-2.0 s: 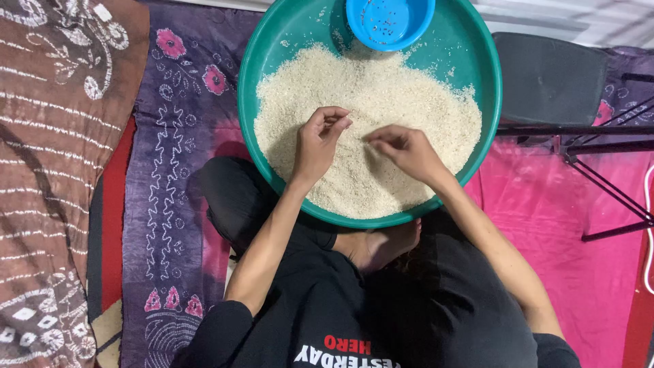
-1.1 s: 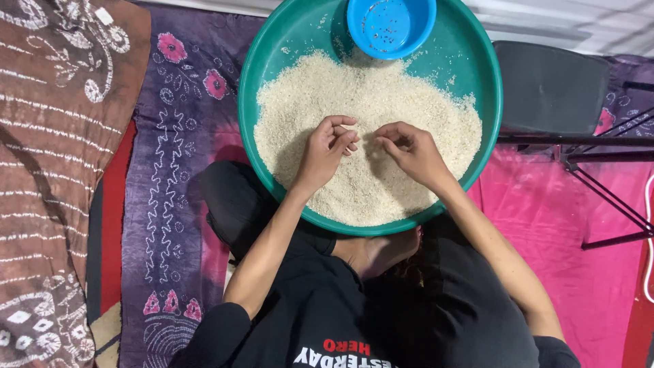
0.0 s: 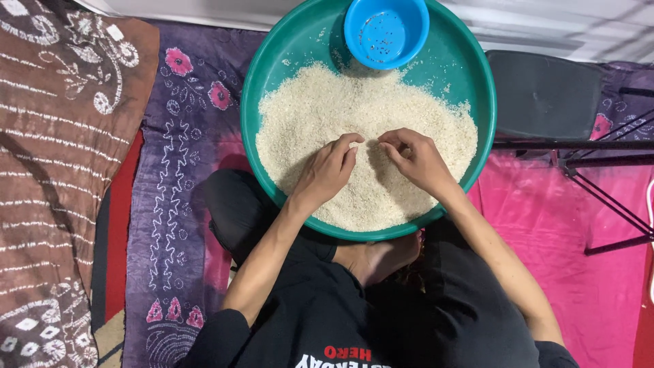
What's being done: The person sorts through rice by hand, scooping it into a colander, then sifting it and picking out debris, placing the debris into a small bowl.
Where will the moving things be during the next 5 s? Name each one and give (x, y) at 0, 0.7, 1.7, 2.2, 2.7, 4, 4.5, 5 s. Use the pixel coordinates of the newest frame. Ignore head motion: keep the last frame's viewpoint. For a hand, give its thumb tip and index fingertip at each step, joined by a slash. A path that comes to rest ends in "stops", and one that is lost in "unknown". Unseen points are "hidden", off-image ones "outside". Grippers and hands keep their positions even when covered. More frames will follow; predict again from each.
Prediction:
left hand: (352, 152)/(361, 141) (373, 74)/(386, 56) (329, 128)/(340, 119) (316, 127)/(326, 120) (338, 135)/(344, 117) (329, 149)/(331, 138) (346, 159)/(349, 149) (340, 143)/(343, 137)
right hand: (380, 146)/(378, 140) (383, 135)/(380, 132) (355, 161)/(347, 139) (382, 151)/(372, 140) (383, 146)/(378, 137) (366, 163)/(356, 152) (372, 153)/(364, 140) (390, 145)/(387, 140)

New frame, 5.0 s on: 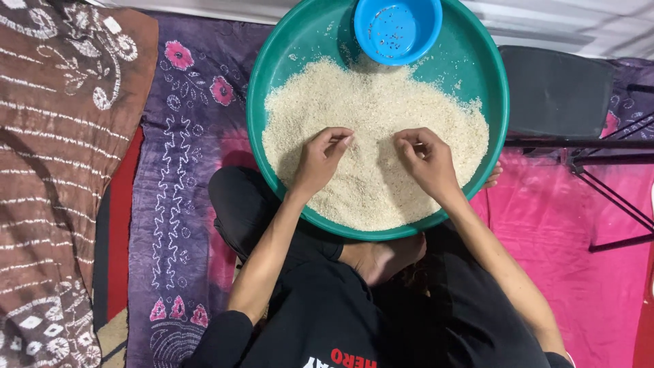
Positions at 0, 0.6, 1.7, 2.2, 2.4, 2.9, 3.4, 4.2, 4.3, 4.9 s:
left hand: (349, 142)/(352, 135) (290, 106)/(307, 101) (334, 112)/(363, 105) (369, 139)/(383, 115) (333, 119)/(347, 99) (331, 68)/(336, 61) (309, 80)/(316, 72) (293, 95)/(363, 72) (296, 99)/(369, 76) (285, 109)/(366, 83)
right hand: (399, 143)/(396, 138) (405, 137)/(400, 128) (408, 114)/(401, 111) (415, 120)/(410, 114) (415, 122)/(409, 118) (372, 97)/(360, 85) (355, 92)/(337, 70) (344, 134)/(323, 110) (354, 139)/(330, 107) (357, 161)/(346, 151)

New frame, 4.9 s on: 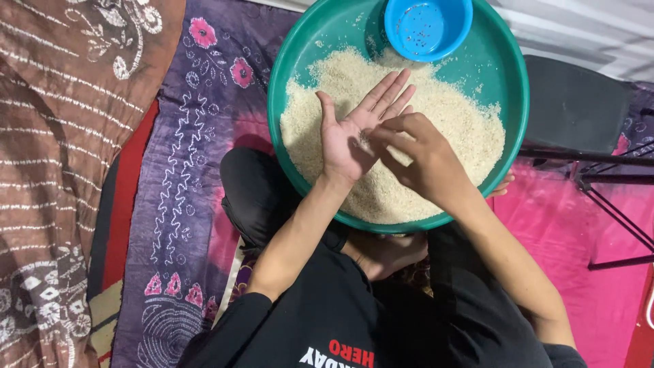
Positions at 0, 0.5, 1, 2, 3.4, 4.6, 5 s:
left hand: (312, 90)/(394, 72) (317, 91)/(392, 72) (320, 92)/(394, 72) (323, 99)/(382, 67) (367, 108)/(377, 114) (363, 101)/(374, 108) (362, 100)/(373, 107)
right hand: (378, 148)/(370, 136) (380, 152)/(370, 146) (380, 146)/(374, 141) (399, 136)/(400, 135) (406, 136)/(405, 128) (392, 131)/(395, 126) (393, 130)/(400, 123)

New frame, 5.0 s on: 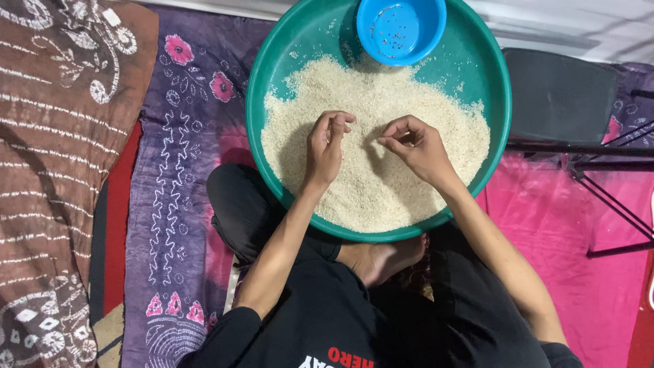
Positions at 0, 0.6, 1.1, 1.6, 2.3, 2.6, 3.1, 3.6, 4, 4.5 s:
left hand: (339, 116)/(352, 121) (339, 115)/(351, 120) (336, 116)/(346, 121) (344, 119)/(352, 123) (336, 107)/(338, 107) (340, 112)/(341, 107) (363, 130)/(367, 124) (355, 129)/(356, 123) (355, 121)/(363, 118) (351, 122)/(363, 128)
right hand: (375, 142)/(382, 133) (380, 138)/(383, 131) (378, 146)/(382, 140) (380, 153)/(383, 149) (403, 64)/(406, 45) (410, 94)/(414, 84) (418, 106)/(416, 104) (402, 96)/(394, 91) (373, 167)/(358, 160) (398, 151)/(387, 148)

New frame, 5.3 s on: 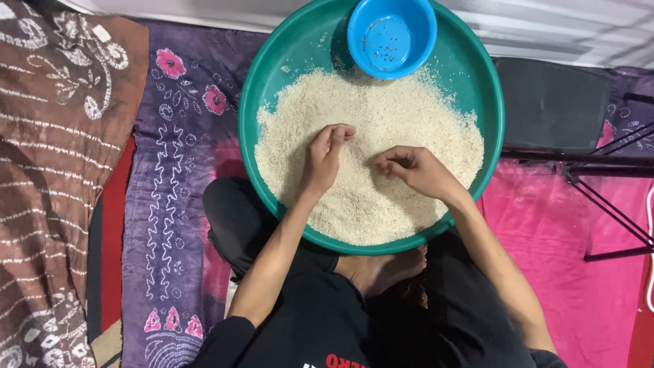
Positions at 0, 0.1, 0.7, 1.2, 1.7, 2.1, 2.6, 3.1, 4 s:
left hand: (340, 130)/(352, 132) (330, 126)/(345, 130) (356, 156)/(376, 164) (340, 129)/(358, 134) (377, 135)/(394, 150) (336, 122)/(351, 124) (348, 133)/(361, 144) (345, 145)/(350, 146) (335, 134)/(343, 124)
right hand: (382, 165)/(372, 162) (376, 171)/(366, 167) (396, 141)/(390, 129) (406, 143)/(397, 136) (414, 132)/(409, 126) (393, 135)/(385, 118) (396, 165)/(388, 161) (406, 151)/(404, 145) (370, 168)/(359, 157)

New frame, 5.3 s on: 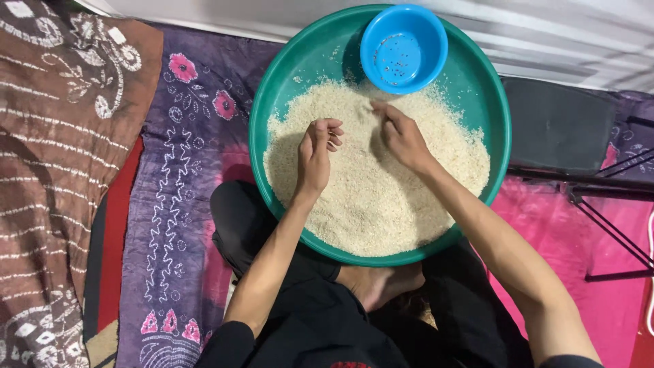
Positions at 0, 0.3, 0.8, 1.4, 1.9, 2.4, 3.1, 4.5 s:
left hand: (318, 123)/(338, 125) (322, 135)/(339, 140) (374, 176)/(372, 168) (361, 155)/(372, 139) (363, 157)/(371, 143) (361, 156)/(371, 144) (349, 160)/(356, 154) (362, 183)/(368, 178)
right hand: (388, 124)/(369, 104) (404, 147)/(381, 127) (394, 162)/(391, 144) (398, 150)/(394, 143) (397, 142)/(392, 136) (395, 139)/(391, 133) (400, 153)/(391, 127) (385, 167)/(378, 164)

